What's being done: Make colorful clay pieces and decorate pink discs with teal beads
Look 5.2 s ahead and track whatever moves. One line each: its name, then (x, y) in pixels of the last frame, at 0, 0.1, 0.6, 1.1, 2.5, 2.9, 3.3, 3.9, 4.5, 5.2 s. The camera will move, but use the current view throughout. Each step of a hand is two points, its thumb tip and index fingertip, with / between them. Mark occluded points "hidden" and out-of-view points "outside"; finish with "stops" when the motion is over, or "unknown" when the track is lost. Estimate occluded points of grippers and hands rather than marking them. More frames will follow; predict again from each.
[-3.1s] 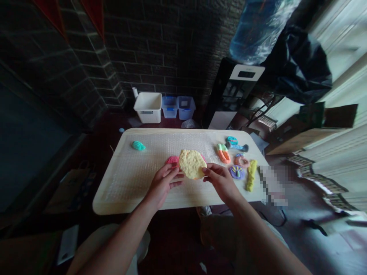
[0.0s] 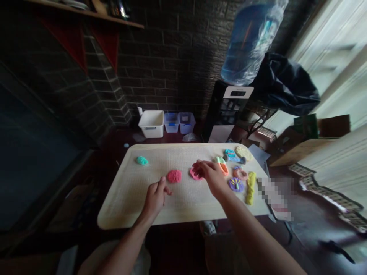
teal clay lump: (142, 160) (142, 160) (142, 160) (142, 160) (170, 173) (168, 177) (176, 175) (176, 172) stops
left hand: (169, 178)/(168, 193) (166, 178)/(169, 185) (153, 176)/(154, 172) (141, 165)/(147, 155) (180, 167)/(178, 177) (178, 170)/(177, 180) (180, 175)/(180, 166) (180, 172)/(179, 168) stops
right hand: (198, 161)/(194, 169) (183, 169)/(181, 178) (181, 170)/(178, 174) (190, 167)/(188, 171) (185, 166)/(180, 174) (183, 168)/(179, 179) (180, 169)/(179, 173) (182, 167)/(180, 171) stops

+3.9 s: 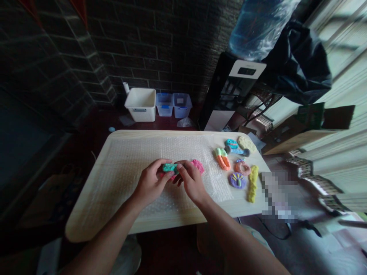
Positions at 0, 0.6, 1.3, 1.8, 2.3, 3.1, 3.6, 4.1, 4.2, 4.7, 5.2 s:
teal clay lump: (169, 168) (168, 168) (168, 167) (173, 170) (170, 170) (169, 170) (171, 170) (164, 161) (162, 160) (160, 164) (162, 169)
left hand: (173, 171)/(172, 163) (171, 173)/(171, 163) (173, 171)/(170, 165) (168, 165)/(170, 172) (166, 163)/(167, 175) (173, 172)/(176, 169) (169, 165)/(172, 175) (164, 164)/(164, 156) (163, 165)/(161, 155) (169, 169)/(164, 162) (168, 173)/(166, 167)
right hand: (177, 164)/(174, 167) (175, 167)/(173, 167) (175, 168)/(173, 165) (168, 177)/(171, 165) (167, 179)/(171, 166) (175, 167)/(177, 177) (179, 165)/(175, 180) (172, 172)/(170, 181) (169, 175)/(168, 182) (168, 178)/(168, 183) (177, 166)/(173, 172)

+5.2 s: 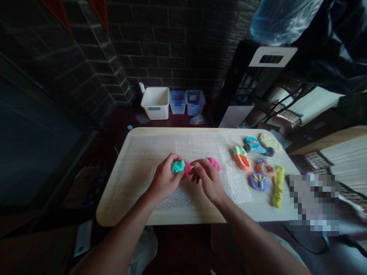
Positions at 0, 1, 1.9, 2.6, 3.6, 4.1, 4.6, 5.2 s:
teal clay lump: (178, 166) (172, 168) (178, 175) (177, 176) (176, 177) (167, 171) (161, 171) (155, 170)
left hand: (185, 170)/(182, 163) (177, 170)/(179, 163) (186, 171)/(188, 172) (187, 173)/(187, 173) (184, 180)/(182, 179) (172, 172)/(173, 171) (166, 173)/(165, 169) (156, 173)/(157, 169)
right hand: (194, 163)/(190, 169) (199, 165)/(197, 162) (187, 179)/(185, 175) (187, 179)/(185, 177) (187, 180)/(186, 183) (194, 171)/(192, 169) (190, 175)/(191, 179) (187, 184)/(192, 184)

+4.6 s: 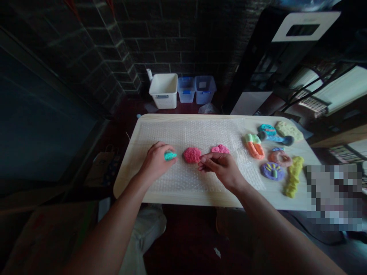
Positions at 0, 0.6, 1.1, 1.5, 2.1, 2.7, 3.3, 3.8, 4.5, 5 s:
left hand: (175, 158)/(174, 154) (166, 157)/(167, 152) (200, 163)/(202, 166) (197, 160)/(198, 156) (197, 165)/(200, 162) (192, 157)/(193, 163) (198, 166)/(199, 159) (195, 159)/(197, 165) (198, 163)/(194, 167) (198, 164)/(199, 158)
right hand: (201, 159)/(201, 164) (197, 167)/(202, 168) (197, 165)/(202, 166) (196, 164)/(187, 157) (196, 165)/(190, 166) (200, 160)/(197, 155) (201, 160)/(200, 158) stops

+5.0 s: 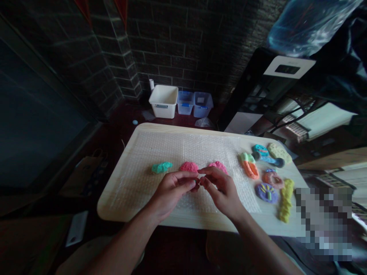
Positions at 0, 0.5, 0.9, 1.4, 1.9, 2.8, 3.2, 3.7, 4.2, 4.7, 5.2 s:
teal clay lump: (162, 167) (162, 167) (162, 167) (162, 167) (162, 167) (162, 167) (162, 166) (190, 177) (190, 181) (193, 178) (195, 185)
tiny teal clay bead: hidden hidden (205, 183) (201, 181) (199, 181) (196, 181) (200, 175) hidden hidden hidden hidden
left hand: (198, 183)/(199, 175) (198, 180)/(198, 172) (188, 170)/(194, 175) (189, 173)/(192, 179) (191, 174)/(194, 180) (194, 178)/(194, 181) (165, 171)/(167, 162) (192, 182)/(197, 171) (189, 186)/(196, 167) (194, 182)/(191, 167) (190, 186)/(197, 178)
right hand: (201, 178)/(198, 175) (195, 189)/(190, 185) (197, 186)/(202, 186) (198, 185)/(197, 182) (199, 181)/(198, 187) (196, 185)/(193, 182) (199, 179)/(198, 175) (200, 180)/(199, 177) (193, 189)/(194, 180) (195, 188)/(195, 178) (193, 191)/(197, 186)

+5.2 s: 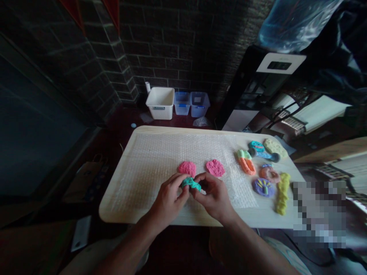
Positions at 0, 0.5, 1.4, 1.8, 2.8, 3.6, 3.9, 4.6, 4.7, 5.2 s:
teal clay lump: (192, 183) (192, 180) (189, 189) (189, 185) (195, 184) (196, 189) (185, 180) (186, 187) stops
left hand: (187, 185)/(194, 177) (187, 177)/(189, 172) (193, 191)/(194, 180) (185, 178)/(187, 178) (192, 182)/(196, 186) (193, 181)/(196, 183) (185, 177)/(186, 178) (190, 181)/(189, 177) (192, 182)/(192, 180) (187, 178)/(192, 185)
right hand: (190, 189)/(194, 185) (196, 178)/(197, 177) (193, 180)/(192, 190) (189, 191)/(190, 181) (200, 169)/(197, 187) (203, 167)/(202, 186) (189, 182)/(191, 183) (195, 171)/(193, 180) (193, 171)/(195, 186) (188, 170)/(189, 184)

